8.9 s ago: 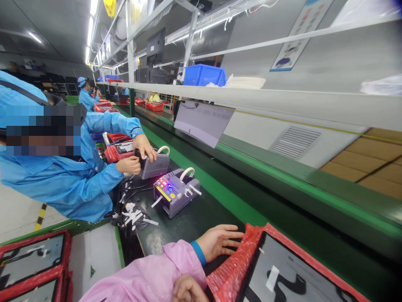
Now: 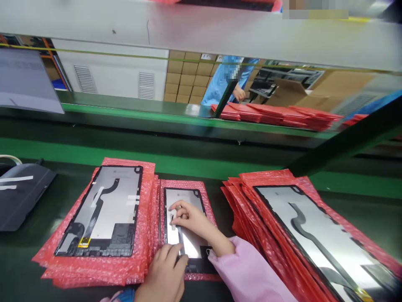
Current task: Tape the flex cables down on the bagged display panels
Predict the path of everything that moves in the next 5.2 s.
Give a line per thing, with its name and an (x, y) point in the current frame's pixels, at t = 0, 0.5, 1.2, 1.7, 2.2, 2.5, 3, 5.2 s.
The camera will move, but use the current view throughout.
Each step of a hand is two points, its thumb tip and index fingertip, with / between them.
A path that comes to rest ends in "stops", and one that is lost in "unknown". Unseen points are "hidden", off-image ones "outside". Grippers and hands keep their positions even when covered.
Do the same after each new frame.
display panel on red bubble bag: (323, 243) (323, 243) (323, 243) (323, 243) (323, 243) (340, 241) (277, 230) (180, 228)
white tape strip: (173, 218) (174, 218) (180, 212) (180, 212) (180, 212) (180, 212) (180, 212) hidden
left hand: (174, 271)/(189, 259) (188, 272)/(185, 247) (181, 267)/(185, 250) outside outside outside (278, 253)/(263, 218) outside
right hand: (170, 221)/(172, 213) (171, 223)/(174, 208) (210, 205)/(208, 203) outside outside outside outside/(334, 280) unknown

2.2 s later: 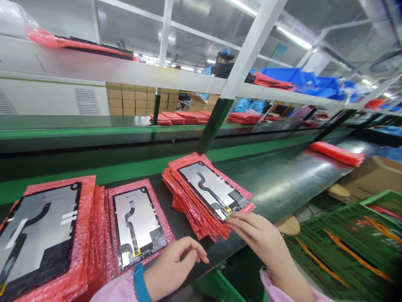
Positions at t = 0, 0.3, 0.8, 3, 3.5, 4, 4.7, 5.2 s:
display panel on red bubble bag: (212, 190) (214, 189) (186, 195) (131, 229) stops
white tape strip: hidden hidden hidden hidden outside (124, 266) (116, 232) (120, 226)
left hand: (198, 252)/(205, 259) (205, 230)/(204, 236) (181, 208)/(176, 191) unknown
right hand: (234, 224)/(227, 222) (235, 222)/(225, 217) (214, 225)/(208, 210) unknown

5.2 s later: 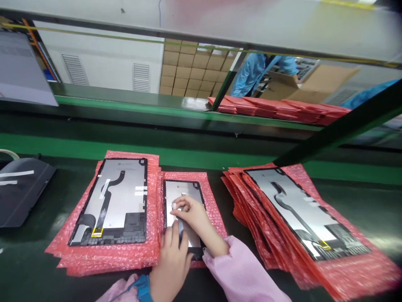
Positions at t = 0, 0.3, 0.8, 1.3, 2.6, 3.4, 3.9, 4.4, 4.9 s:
display panel on red bubble bag: (300, 211) (300, 211) (300, 211) (300, 211) (195, 204) (187, 215) stops
white tape strip: (175, 210) (178, 203) (182, 205) (182, 205) hidden hidden hidden hidden hidden
white tape strip: outside outside outside outside outside outside outside outside (174, 212)
left hand: (187, 251)/(184, 232) (187, 249)/(184, 232) (220, 261)/(230, 263) (306, 262)/(308, 274) (181, 241)/(161, 214) outside outside outside/(198, 289) (185, 256)/(190, 240)
right hand: (169, 211)/(174, 206) (171, 193)/(177, 191) (322, 288)/(322, 279) (371, 287)/(361, 286) (222, 219)/(217, 226) (216, 238)/(209, 223) unknown

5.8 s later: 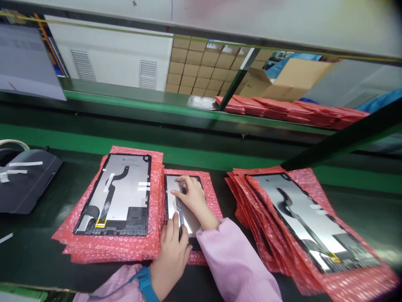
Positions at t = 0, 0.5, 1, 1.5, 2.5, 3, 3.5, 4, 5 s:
display panel on red bubble bag: (305, 220) (305, 220) (305, 220) (281, 216) (194, 213) (191, 214) stops
white tape strip: hidden hidden hidden hidden hidden outside outside (190, 280) (178, 203)
left hand: (190, 244)/(184, 227) (184, 240)/(189, 227) (306, 294)/(304, 299) (287, 259)/(273, 246) (176, 252)/(176, 236) (54, 279)/(77, 262) outside outside/(198, 273) (190, 247)/(187, 228)
right hand: (174, 192)/(178, 183) (329, 282)/(332, 287) (379, 298)/(353, 283) (347, 263)/(332, 247) (214, 217)/(208, 215) unknown

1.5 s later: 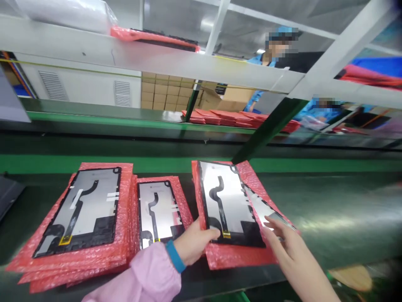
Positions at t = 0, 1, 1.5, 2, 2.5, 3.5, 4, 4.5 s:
display panel on red bubble bag: (226, 204) (165, 216) (161, 218) stops
white tape strip: hidden hidden outside outside (151, 273) (151, 210) (150, 208) (153, 204)
left hand: (225, 235)/(218, 228) (144, 255)/(150, 243) outside/(38, 294) outside outside/(165, 269) (162, 250)/(159, 231) (161, 247)/(157, 232) (165, 244)/(158, 228)
right hand: (263, 228)/(260, 221) (178, 215)/(177, 216) unknown

